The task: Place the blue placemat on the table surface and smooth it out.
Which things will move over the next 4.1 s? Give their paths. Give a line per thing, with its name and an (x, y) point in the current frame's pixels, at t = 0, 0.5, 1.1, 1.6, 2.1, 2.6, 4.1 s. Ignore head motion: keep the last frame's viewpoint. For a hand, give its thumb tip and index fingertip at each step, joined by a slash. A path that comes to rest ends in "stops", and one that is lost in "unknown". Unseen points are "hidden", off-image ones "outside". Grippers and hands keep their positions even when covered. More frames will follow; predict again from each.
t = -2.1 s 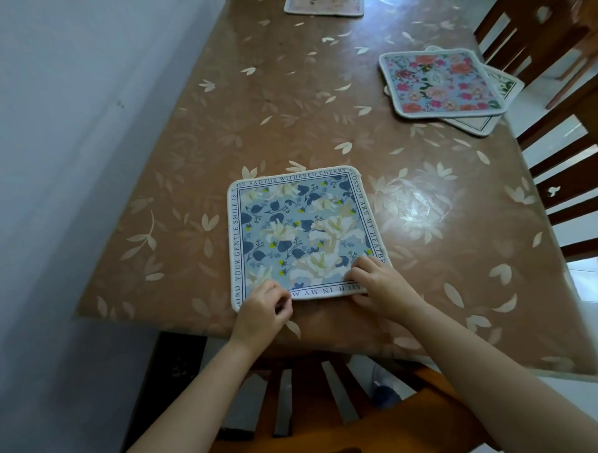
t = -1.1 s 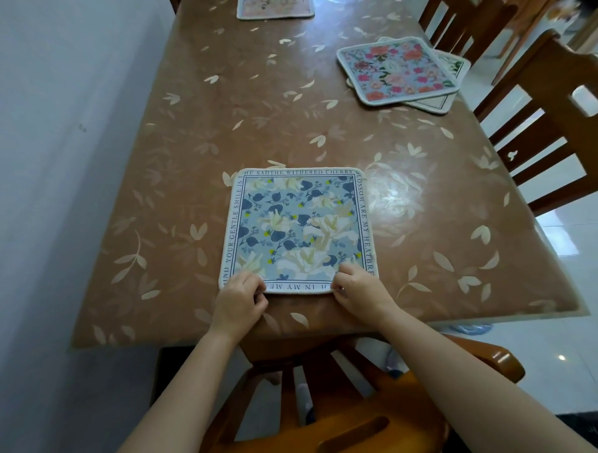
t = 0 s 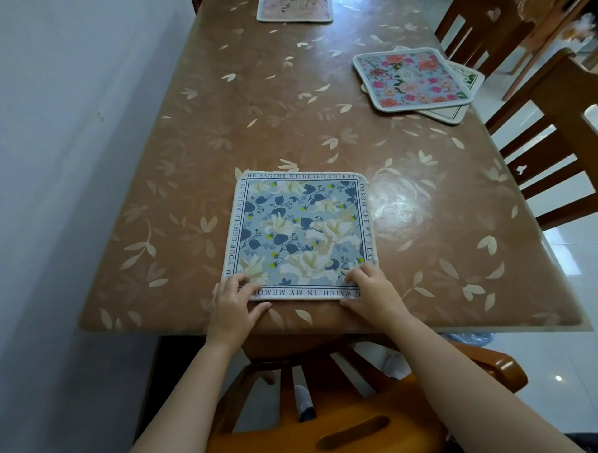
left hand: (265, 307)/(257, 289) (266, 306)/(259, 287) (267, 306)/(262, 293) (267, 299)/(269, 298) (265, 303)/(267, 301) (265, 280)/(259, 258) (336, 279)/(328, 256)
right hand: (341, 299)/(347, 282) (343, 300)/(345, 269) (345, 290)/(341, 275) (347, 290)/(347, 292) (346, 294)/(344, 292) (347, 278)/(359, 251) (372, 276)/(370, 252)

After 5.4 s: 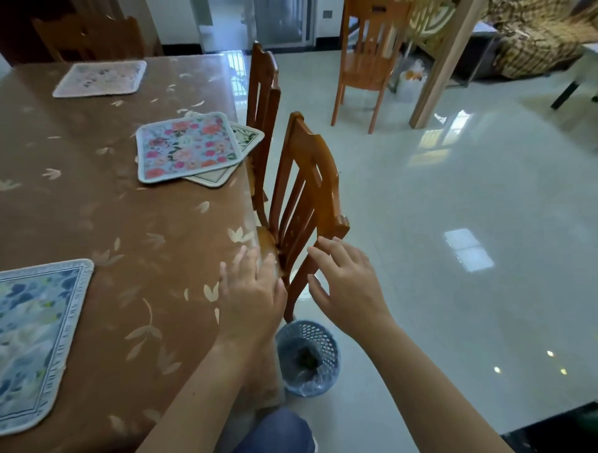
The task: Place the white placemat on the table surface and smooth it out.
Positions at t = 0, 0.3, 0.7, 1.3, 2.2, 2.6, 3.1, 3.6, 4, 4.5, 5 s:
light blue placemat with pink roses: (187, 146) (187, 146) (187, 146) (187, 146) (187, 146) (187, 146) (190, 146) (189, 146) (188, 142) (185, 163) (175, 225)
left hand: (273, 279)/(268, 258) (277, 234)/(268, 219) (338, 204)/(319, 198) (349, 170)/(331, 164) (246, 136)/(233, 133) (231, 137)/(218, 135) (236, 154)/(221, 155) (244, 158)/(236, 155) (234, 156)/(231, 152) (222, 183)/(218, 179) (236, 242)/(230, 239)
right hand: (307, 274)/(311, 249) (300, 221)/(299, 200) (355, 189)/(348, 171) (389, 142)/(380, 128) (261, 104)/(248, 95) (237, 105)/(222, 100) (239, 147)/(217, 146) (241, 149)/(224, 151) (234, 140)/(228, 141) (227, 153)/(219, 153) (226, 197)/(220, 200)

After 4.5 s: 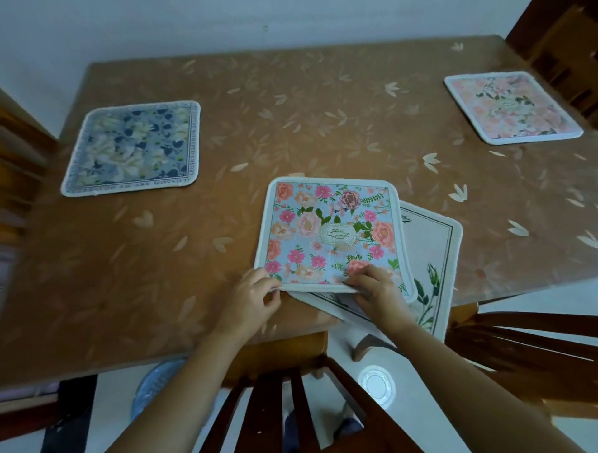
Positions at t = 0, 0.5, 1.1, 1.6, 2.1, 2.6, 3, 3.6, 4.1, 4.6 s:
light blue placemat with pink roses: (335, 234) (241, 242) (234, 249) (228, 250) stops
white "Beautiful" placemat: (420, 266) (420, 266) (420, 266) (391, 255) (394, 254) (405, 250) (428, 229) (471, 207) (491, 200) (487, 203)
left hand: (273, 294)/(276, 287) (174, 324)/(178, 316) (271, 312)/(272, 303) (348, 315)/(346, 304) (360, 324)/(351, 307) (359, 303)/(362, 297) (423, 274)/(420, 270) (469, 262)/(472, 256) (478, 264)/(483, 259) (468, 272)/(470, 266)
right hand: (351, 293)/(346, 281) (257, 302)/(252, 293) (311, 306)/(305, 292) (373, 328)/(365, 292) (371, 333)/(363, 300) (390, 309)/(381, 297) (453, 275)/(448, 272) (516, 250)/(510, 247) (532, 257)/(532, 252) (543, 266)/(542, 258)

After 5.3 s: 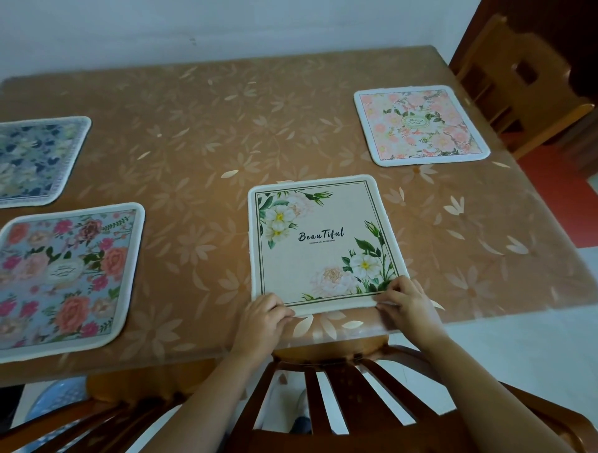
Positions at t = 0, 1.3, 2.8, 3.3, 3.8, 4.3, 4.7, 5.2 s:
left hand: (288, 321)/(290, 316) (318, 304)/(308, 268) (300, 311)/(293, 289) (300, 311)/(294, 292) (311, 296)/(302, 266) (301, 281)/(290, 250) (290, 307)/(285, 283) (233, 332)/(235, 308)
right hand: (381, 310)/(378, 303) (328, 291)/(334, 258) (355, 303)/(358, 279) (355, 301)/(358, 279) (321, 289)/(329, 259) (355, 274)/(362, 242) (327, 293)/(335, 264) (273, 316)/(277, 290)

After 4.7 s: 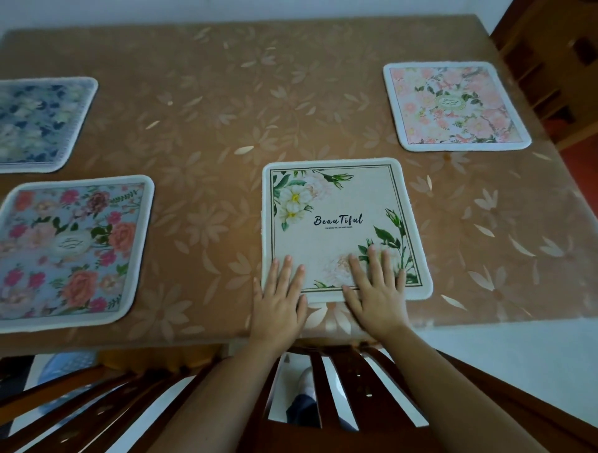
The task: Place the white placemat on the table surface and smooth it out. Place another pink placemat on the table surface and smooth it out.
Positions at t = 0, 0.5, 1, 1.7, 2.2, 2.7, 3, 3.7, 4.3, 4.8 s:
light blue placemat with pink roses: (65, 248) (65, 248) (65, 248) (65, 248) (65, 248) (65, 248) (69, 248) (110, 243) stops
left hand: (306, 296)/(301, 270) (248, 320)/(250, 294) (53, 370)/(51, 340) (57, 327)/(56, 297) (69, 322)/(70, 294) (62, 321)/(63, 305) (46, 325)/(50, 307) (85, 319)/(93, 301) (50, 317)/(80, 291) (51, 316)/(76, 295)
right hand: (345, 283)/(354, 254) (289, 305)/(295, 279) (106, 347)/(117, 310) (70, 325)/(82, 287) (81, 326)/(91, 300) (80, 322)/(76, 318) (82, 316)/(77, 315) (132, 321)/(129, 313) (130, 319)/(134, 303) (129, 318)/(133, 302)

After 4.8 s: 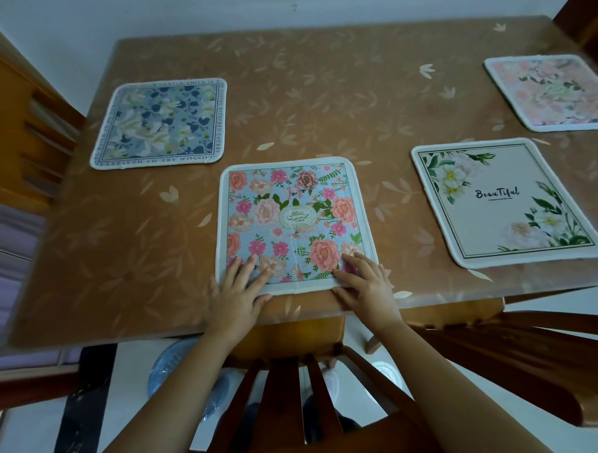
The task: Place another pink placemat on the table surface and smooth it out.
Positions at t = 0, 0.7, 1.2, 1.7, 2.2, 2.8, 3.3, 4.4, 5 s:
left hand: (275, 288)/(269, 273) (270, 290)/(263, 269) (270, 287)/(263, 271) (270, 289)/(265, 275) (266, 291)/(262, 277) (289, 278)/(281, 249) (279, 240)/(267, 213) (290, 229)/(277, 202) (287, 272)/(278, 245)
right hand: (335, 290)/(334, 274) (338, 284)/(341, 266) (338, 284)/(344, 265) (336, 286)/(344, 266) (337, 286)/(343, 265) (298, 273)/(305, 240) (298, 239)/(301, 208) (301, 222)/(304, 193) (315, 271)/(324, 239)

